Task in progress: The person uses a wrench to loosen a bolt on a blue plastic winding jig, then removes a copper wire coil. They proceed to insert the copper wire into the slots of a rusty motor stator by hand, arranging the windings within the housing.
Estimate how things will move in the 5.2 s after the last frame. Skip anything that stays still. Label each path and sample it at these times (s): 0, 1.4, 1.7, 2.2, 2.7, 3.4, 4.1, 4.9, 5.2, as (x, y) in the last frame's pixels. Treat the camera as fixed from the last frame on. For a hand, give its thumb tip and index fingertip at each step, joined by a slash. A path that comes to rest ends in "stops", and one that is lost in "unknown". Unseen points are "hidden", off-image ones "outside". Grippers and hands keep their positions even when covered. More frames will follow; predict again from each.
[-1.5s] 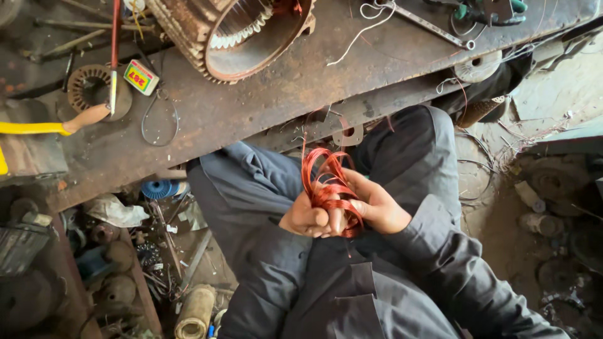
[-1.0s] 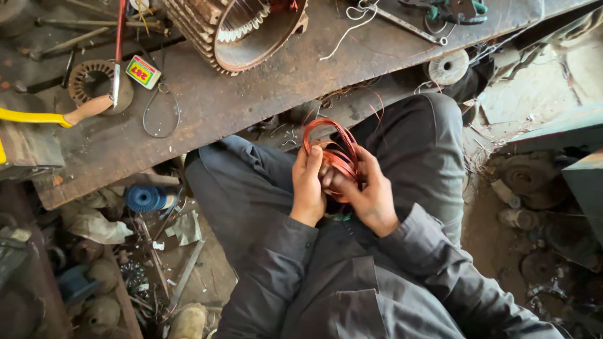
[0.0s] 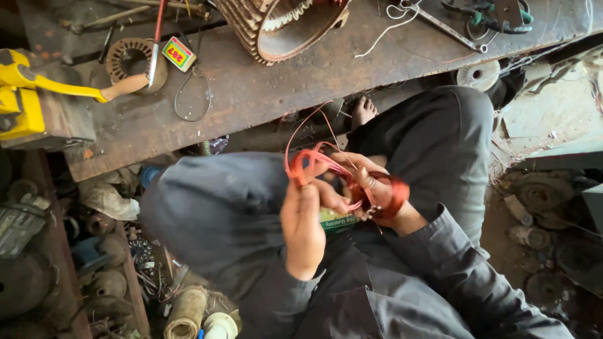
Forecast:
large copper wire coil bundle: (349, 181) (387, 109) (363, 113) (366, 103) (353, 89) (356, 71) stops
left hand: (308, 190)/(322, 169) (397, 146)/(391, 103) (371, 134)/(353, 78) (355, 109)/(337, 84) (319, 103)/(309, 84) (287, 99)/(289, 96) (302, 101)/(304, 101) (314, 108)/(313, 104) (296, 139)/(306, 134)
right hand: (361, 172)/(336, 160) (357, 113)/(352, 93) (365, 99)/(368, 87) (380, 94)/(370, 83) (364, 80)/(356, 59) (400, 49)/(417, 15) (398, 64)/(399, 53) (347, 197)/(348, 188) (389, 106)/(390, 89)

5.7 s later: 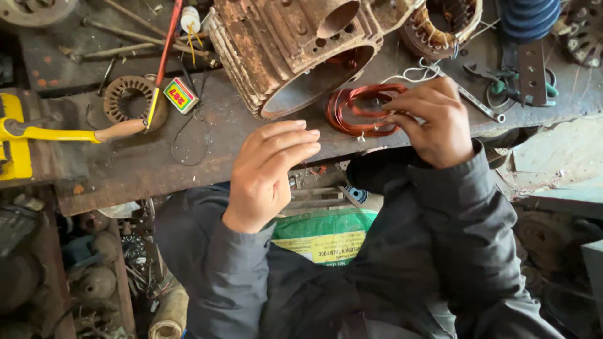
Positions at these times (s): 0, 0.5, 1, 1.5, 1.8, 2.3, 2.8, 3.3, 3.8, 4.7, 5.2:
large copper wire coil bundle: (367, 110) (365, 114) (366, 118) (361, 118) (361, 118) (361, 118) (353, 121) (373, 148) (368, 126) (382, 103) (382, 103)
small copper wire coil: hidden (404, 71) (481, 67) (403, 110) (325, 148) (337, 159) (315, 144) (315, 152) (300, 145) (299, 145) (316, 147)
left hand: (293, 153)/(312, 146) (364, 152)/(371, 125) (362, 150)/(375, 132) (350, 143)/(359, 126) (301, 142)/(301, 120) (328, 150)/(322, 121) (311, 140)/(306, 115) (318, 145)/(320, 126) (299, 144)/(300, 128) (282, 141)/(279, 116) (281, 124)/(290, 122)
right hand: (391, 117)/(390, 102) (421, 97)/(422, 86) (464, 95)/(464, 92) (414, 129)/(417, 124) (344, 174)/(327, 160) (354, 173)/(346, 170) (367, 124)/(382, 97) (380, 116)/(367, 108) (374, 114)/(388, 75) (362, 129)/(358, 109) (345, 210)/(341, 206)

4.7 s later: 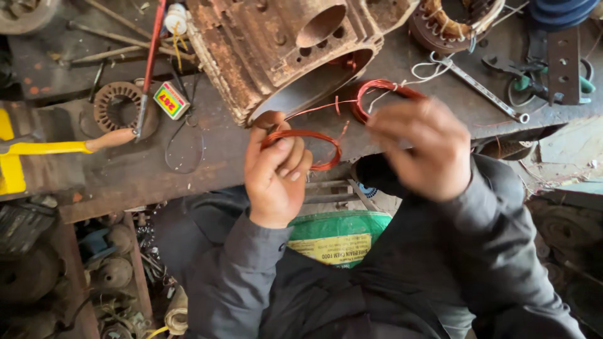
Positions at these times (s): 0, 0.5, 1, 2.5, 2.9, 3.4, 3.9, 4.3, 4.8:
small copper wire coil: (303, 150) (322, 151) (337, 153) (345, 153) (368, 170) (361, 162) (369, 160) (373, 161) (343, 148)
left hand: (285, 145)/(283, 117) (285, 126)/(294, 122) (309, 121)/(315, 122) (364, 137)/(366, 130) (380, 169)/(382, 138) (378, 163)/(371, 136) (386, 163)/(369, 114) (391, 163)/(383, 121) (336, 135)/(320, 91)
right hand: (372, 134)/(368, 112) (351, 217)/(347, 212) (377, 235)/(375, 230) (380, 209)/(384, 201) (409, 154)/(403, 148) (536, 114)/(526, 119) (393, 162)/(387, 155) (514, 128)/(484, 134) (348, 185)/(362, 158)

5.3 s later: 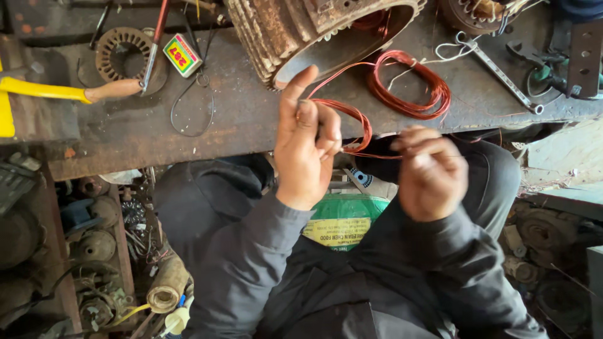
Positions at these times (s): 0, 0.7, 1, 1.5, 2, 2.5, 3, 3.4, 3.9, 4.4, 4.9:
small copper wire coil: (339, 125) (341, 132) (335, 152) (332, 141) (327, 126) (331, 134) (325, 133) (334, 133) (341, 125) (329, 114) (325, 118)
left hand: (304, 105)/(312, 71) (306, 116)/(330, 119) (301, 139)/(307, 116) (312, 130)/(325, 116) (312, 126)/(315, 107) (289, 116)/(313, 120) (297, 110)/(304, 99) (317, 131)/(312, 100) (320, 121)/(328, 90) (298, 112)/(294, 85) (287, 116)/(296, 106)
right hand: (431, 163)/(428, 159) (344, 171)/(343, 150) (357, 170)/(341, 158) (325, 171)/(333, 145) (329, 143)/(336, 127) (339, 153)/(334, 135) (326, 159)/(329, 144) (354, 118)/(346, 124) (363, 95)/(361, 74) (341, 88)/(351, 83) (340, 105)/(344, 84)

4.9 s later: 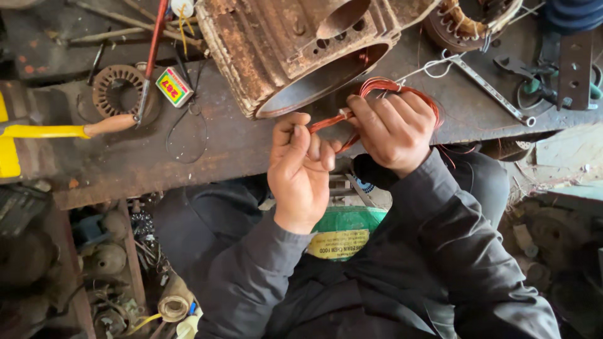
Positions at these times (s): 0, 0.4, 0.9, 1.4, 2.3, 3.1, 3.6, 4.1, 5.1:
small copper wire coil: (335, 130) (336, 128) (336, 136) (340, 134) (328, 135) (344, 120) (330, 87) (305, 92) (307, 97)
rusty motor stator housing: (300, 43) (300, 43) (300, 43) (300, 43) (300, 43) (300, 43) (302, 30) (278, 37) (282, 30)
left hand: (298, 129)/(306, 118) (306, 122)/(302, 107) (319, 126)/(319, 107) (322, 141)/(326, 107) (307, 123)/(324, 106) (164, 16)/outside (191, 64)/(203, 36) outside outside
right hand: (350, 116)/(354, 96) (351, 113)/(354, 93) (353, 134)/(338, 105) (363, 135)/(349, 105) (339, 155)/(335, 108) (350, 122)/(336, 94) (327, 81)/(332, 55) (306, 93)/(315, 59) (312, 68)/(317, 52)

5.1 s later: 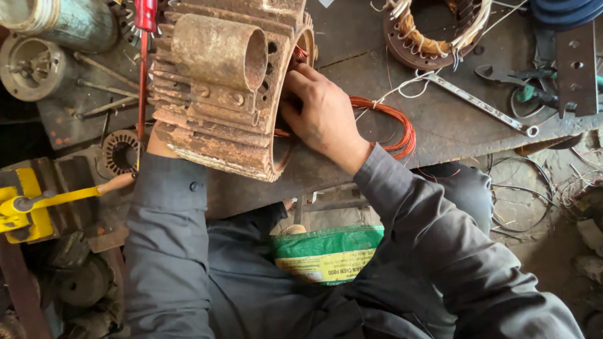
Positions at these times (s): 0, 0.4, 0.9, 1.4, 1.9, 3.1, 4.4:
small copper wire coil: (283, 127) (282, 113) (287, 121) (286, 123) (287, 114) (295, 108) (345, 139)
left hand: (208, 35)/(216, 32) (213, 36)/(220, 34) (212, 33)/(218, 32) (215, 34)/(219, 35) (214, 37)/(217, 39) (199, 52)/(202, 58) (335, 167)/(319, 171)
right hand: (282, 101)/(285, 87) (283, 93)/(284, 82) (287, 93)/(291, 82) (286, 101)/(288, 89) (289, 93)/(291, 82) (313, 90)/(314, 81) (378, 114)/(365, 89)

